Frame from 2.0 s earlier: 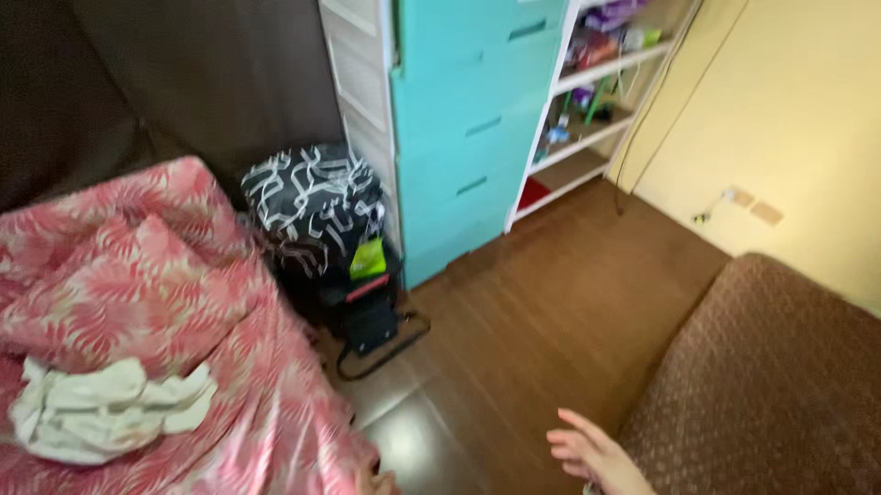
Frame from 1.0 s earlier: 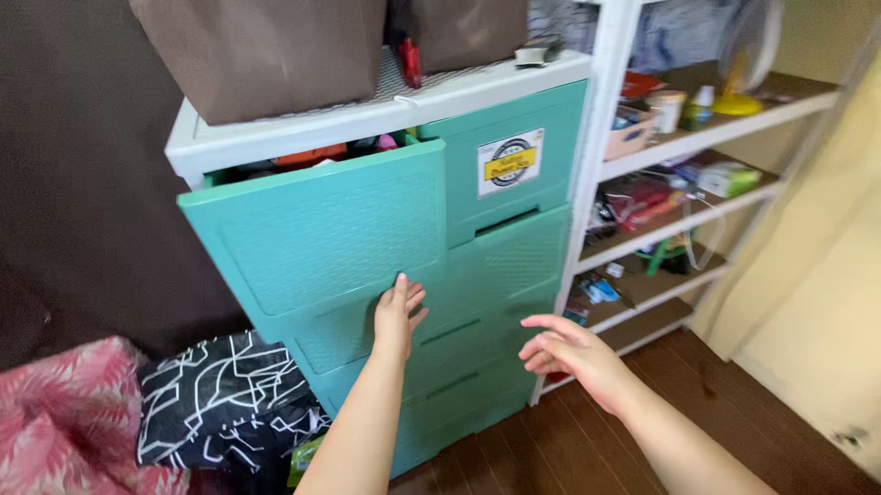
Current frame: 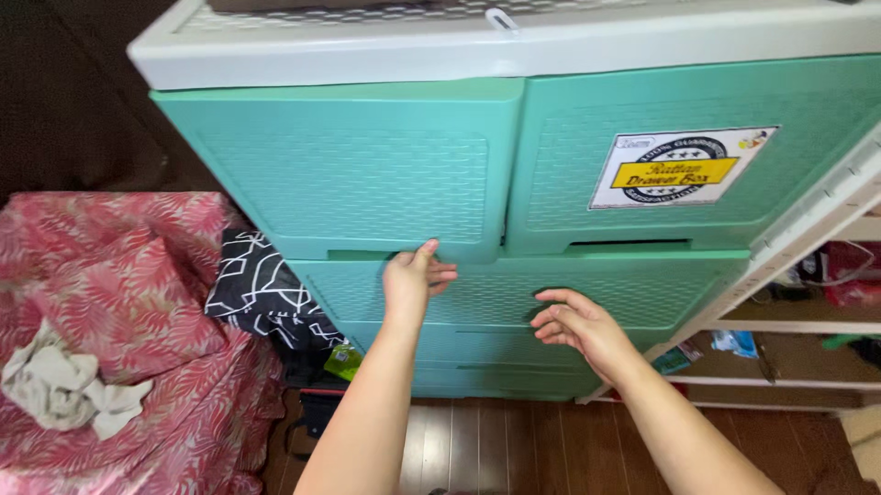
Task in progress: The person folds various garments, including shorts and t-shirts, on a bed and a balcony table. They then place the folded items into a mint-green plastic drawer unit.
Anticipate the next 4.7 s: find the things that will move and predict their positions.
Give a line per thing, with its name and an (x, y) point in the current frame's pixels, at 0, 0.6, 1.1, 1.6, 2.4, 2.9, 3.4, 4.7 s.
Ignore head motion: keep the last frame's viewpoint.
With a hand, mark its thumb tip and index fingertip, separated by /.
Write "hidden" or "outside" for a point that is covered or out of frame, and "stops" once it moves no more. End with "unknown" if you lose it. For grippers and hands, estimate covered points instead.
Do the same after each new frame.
small mint-green drawer: (351, 172) (354, 175) (332, 154) (344, 162) (352, 171) stops
wide mint-green drawer: (509, 293) (509, 293) (509, 293) (509, 293) (501, 304) (507, 345) (518, 400) (536, 397)
black t-shirt with blue print: hidden hidden hidden hidden hidden (362, 282) (362, 282) (333, 288)
left hand: (433, 239)/(437, 258) (429, 246)/(431, 281) (412, 257)/(432, 273) (404, 262)/(422, 282) (276, 256)/(294, 242) (251, 323)/(267, 322) (241, 378)/(270, 374) (348, 327)/(330, 278)
right hand: (556, 308)/(540, 299) (485, 227)/(488, 229) (486, 145)/(500, 93) (523, 164)/(563, 108) (746, 253)/(743, 248) (787, 335)/(787, 322) (781, 350)/(803, 326) (385, 286)/(388, 276)

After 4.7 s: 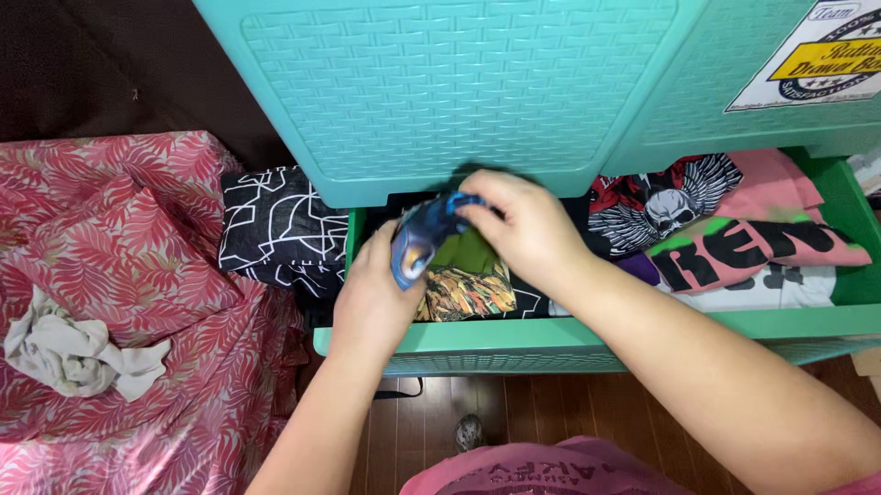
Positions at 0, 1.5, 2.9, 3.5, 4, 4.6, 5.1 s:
black t-shirt with blue print: (434, 227) (162, 244) (60, 463) (155, 414) stops
left hand: (424, 271)/(396, 216) outside (105, 465)/(68, 457) (199, 433)/(193, 424) outside outside outside
right hand: (466, 221)/(466, 209) (687, 176)/(580, 78) (169, 403)/(163, 398) (194, 413)/(187, 413) outside outside outside

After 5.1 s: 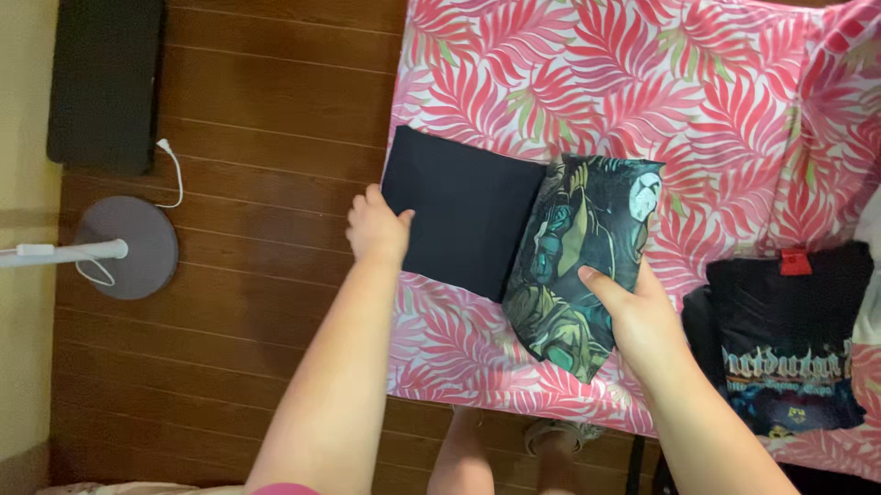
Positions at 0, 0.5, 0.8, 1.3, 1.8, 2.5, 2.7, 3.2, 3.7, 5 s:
folded dark t-shirts with teal cat print: (585, 261) (652, 289) (808, 350) outside (849, 372) (837, 370) (837, 370) hidden hidden hidden
plain-backed folded black t-shirt: (461, 213) (616, 232) (742, 350) (880, 298) (715, 341) (715, 341) (715, 341) hidden hidden hidden
black HOOP t-shirt: hidden (460, 220) (460, 220) (460, 220) (460, 220) (465, 217) (498, 245) (831, 364) (766, 345) (805, 346)
light grey t-shirt: hidden hidden hidden hidden hidden hidden (420, 204) (420, 204) (420, 204) (658, 448)
left hand: (413, 214)/(374, 192) (601, 294)/(583, 282) (789, 417)/(780, 383) outside (597, 377)/(602, 368) (408, 233)/(398, 227) (505, 309)/(500, 295) (648, 471)/(636, 475) (546, 376)/(544, 375) outside
right hand: (585, 271)/(586, 247) (633, 287)/(633, 261) (764, 387)/(774, 335) outside (783, 446)/(790, 397) (588, 363)/(566, 347) (603, 324)/(543, 331) outside/(842, 391) (855, 390)/outside outside

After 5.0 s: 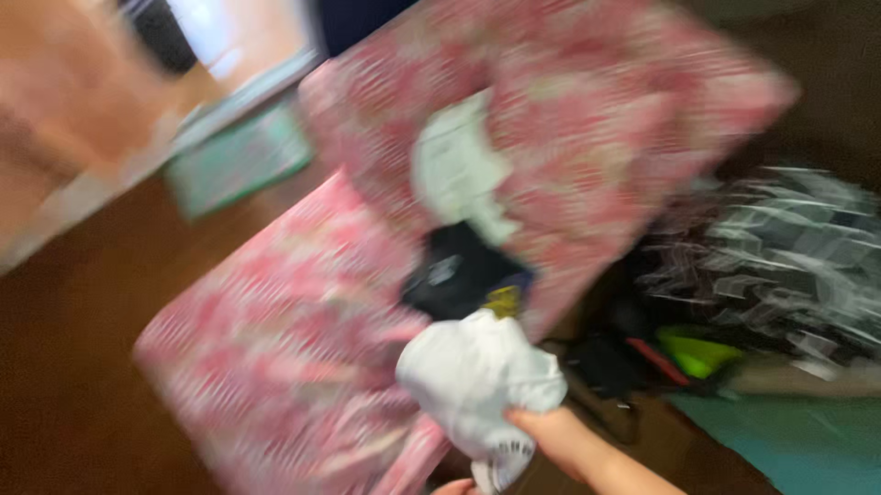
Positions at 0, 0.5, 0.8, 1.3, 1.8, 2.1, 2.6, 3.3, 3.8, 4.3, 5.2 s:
light grey t-shirt: (479, 385) outside outside outside outside outside outside outside outside hidden hidden
left hand: (461, 426)/(483, 410) outside outside outside outside outside outside outside outside outside outside
right hand: (510, 418)/(503, 399) outside outside outside outside outside outside outside outside outside outside

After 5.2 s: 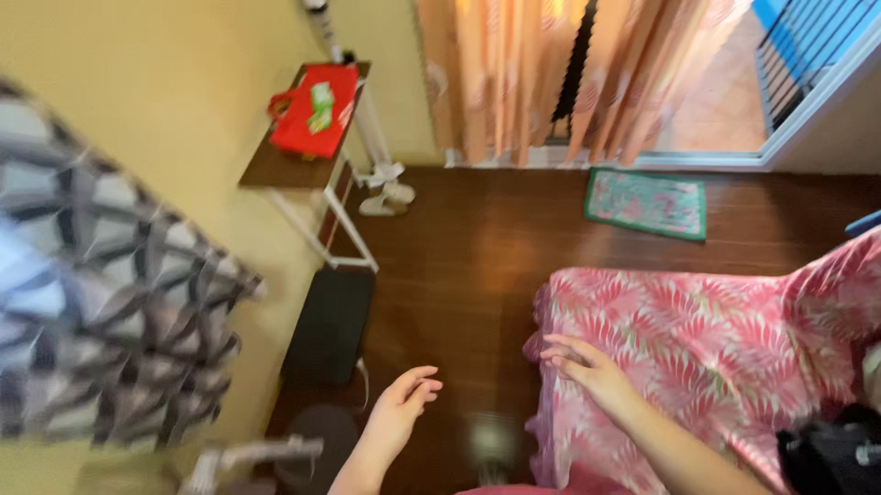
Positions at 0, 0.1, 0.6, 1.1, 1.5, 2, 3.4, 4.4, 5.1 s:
left hand: (426, 387)/(434, 374) (427, 332)/(435, 322) (521, 142)/(528, 144) (654, 98)/(659, 101) (768, 4)/(769, 3) outside outside outside outside
right hand: (559, 362)/(548, 339) (561, 309)/(552, 288) (646, 161)/(655, 155) (787, 105)/(795, 105) outside outside outside outside outside

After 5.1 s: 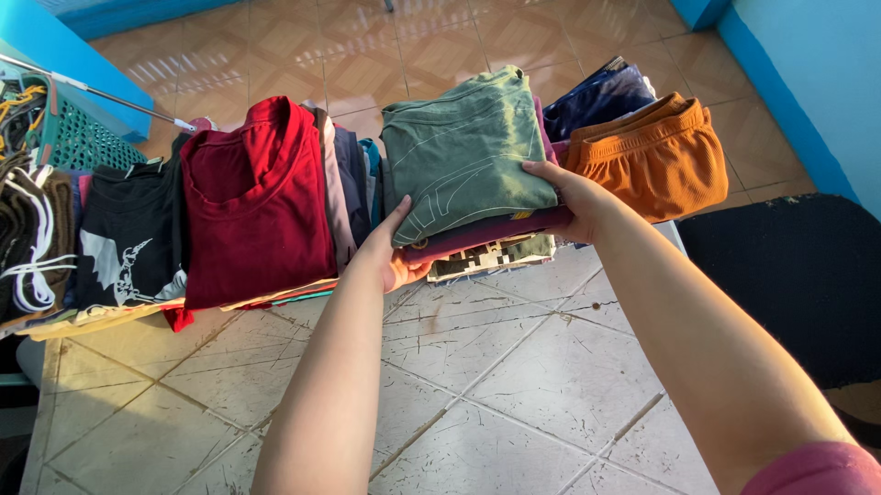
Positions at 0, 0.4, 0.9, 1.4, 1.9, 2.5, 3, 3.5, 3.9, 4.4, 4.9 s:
stack of folded shirts with green top: (468, 162) (471, 153) (173, 223) outside outside outside outside outside outside outside outside
left hand: (409, 200)/(422, 221) (411, 172)/(427, 180) (37, 340)/(136, 288) outside outside outside outside outside outside outside outside
right hand: (528, 160)/(519, 181) (536, 146)/(526, 158) (438, 178)/(426, 134) outside outside outside outside outside outside outside outside

